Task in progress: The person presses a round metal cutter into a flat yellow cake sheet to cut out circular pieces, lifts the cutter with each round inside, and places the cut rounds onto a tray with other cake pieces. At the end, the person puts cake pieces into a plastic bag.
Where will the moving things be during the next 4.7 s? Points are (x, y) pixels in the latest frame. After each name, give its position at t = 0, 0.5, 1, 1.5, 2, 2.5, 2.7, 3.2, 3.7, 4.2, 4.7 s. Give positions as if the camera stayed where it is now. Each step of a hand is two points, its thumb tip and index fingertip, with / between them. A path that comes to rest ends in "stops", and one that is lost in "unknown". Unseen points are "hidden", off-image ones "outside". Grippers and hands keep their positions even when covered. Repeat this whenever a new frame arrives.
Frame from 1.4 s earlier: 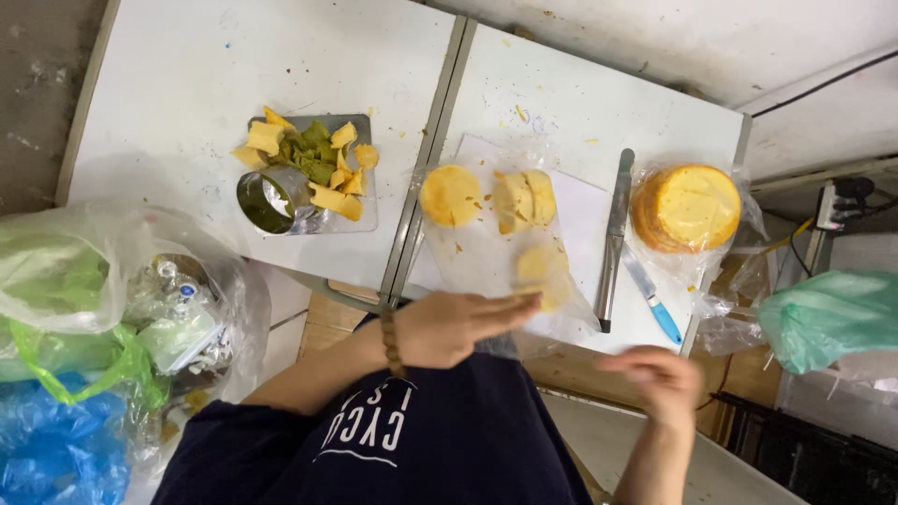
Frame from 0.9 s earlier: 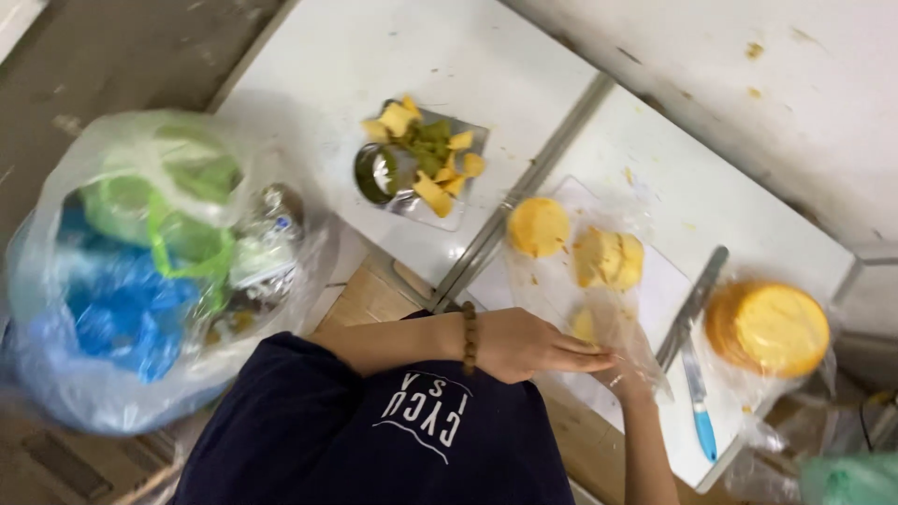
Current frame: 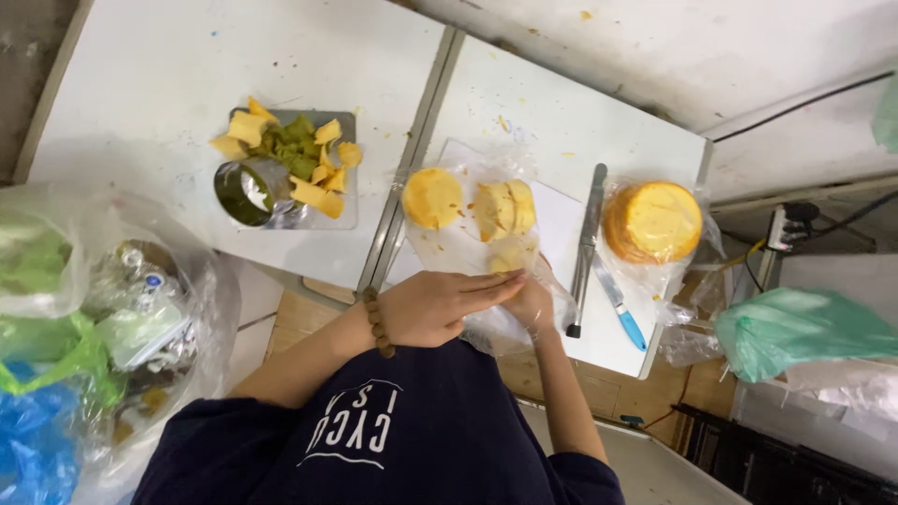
clear plastic bag with cake rounds: (484, 252) (499, 247) (485, 242) (485, 248) (481, 247) (483, 233) (486, 229) (495, 237) (514, 192) (487, 251) (464, 249)
small round yellow cake piece: (509, 260) (523, 262) (610, 386) (481, 223) (476, 217) (474, 182) (477, 178) (472, 176) hidden hidden hidden
left hand: (455, 317)/(525, 280) (452, 345)/(526, 332) (468, 335)/(530, 307) (471, 349)/(534, 340) (470, 347)/(530, 346) (474, 346)/(533, 354) (470, 348)/(537, 349) (443, 289)/(463, 268) (446, 148)/(452, 154) (435, 202)/(453, 186) (565, 267)/(589, 249)
right hand: (491, 291)/(503, 274) (520, 256)/(543, 240) (600, 346)/(592, 314) (489, 220)/(477, 216) (492, 225)/(485, 210) (487, 176)/(488, 175) (509, 176)/(495, 177) (579, 317)/(613, 286) (641, 213)/(623, 197) (507, 296)/(551, 230) (464, 243)/(446, 222)

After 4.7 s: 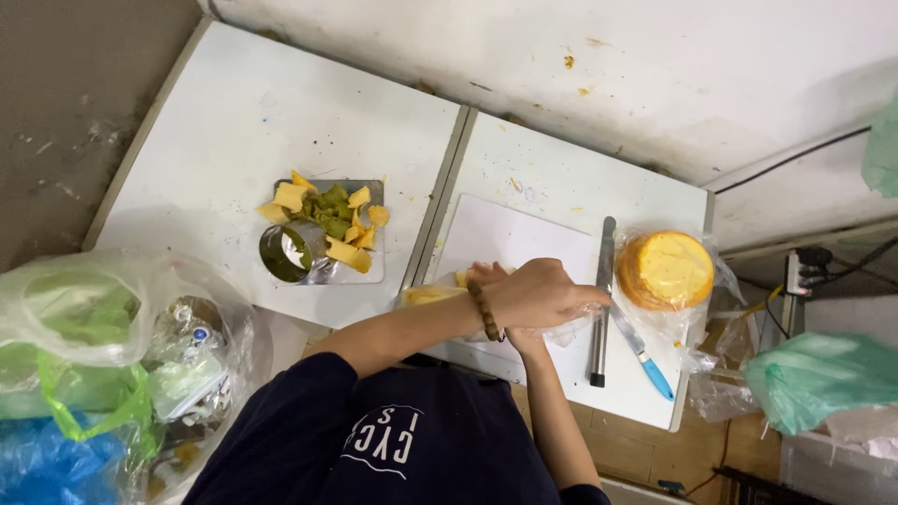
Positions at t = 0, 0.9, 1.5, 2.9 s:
clear plastic bag with cake rounds: (491, 300) (520, 357) outside outside
left hand: (589, 314)/(610, 297) (526, 365)/(521, 368) outside outside
right hand: (492, 295)/(473, 276) (649, 401)/(630, 353) outside outside

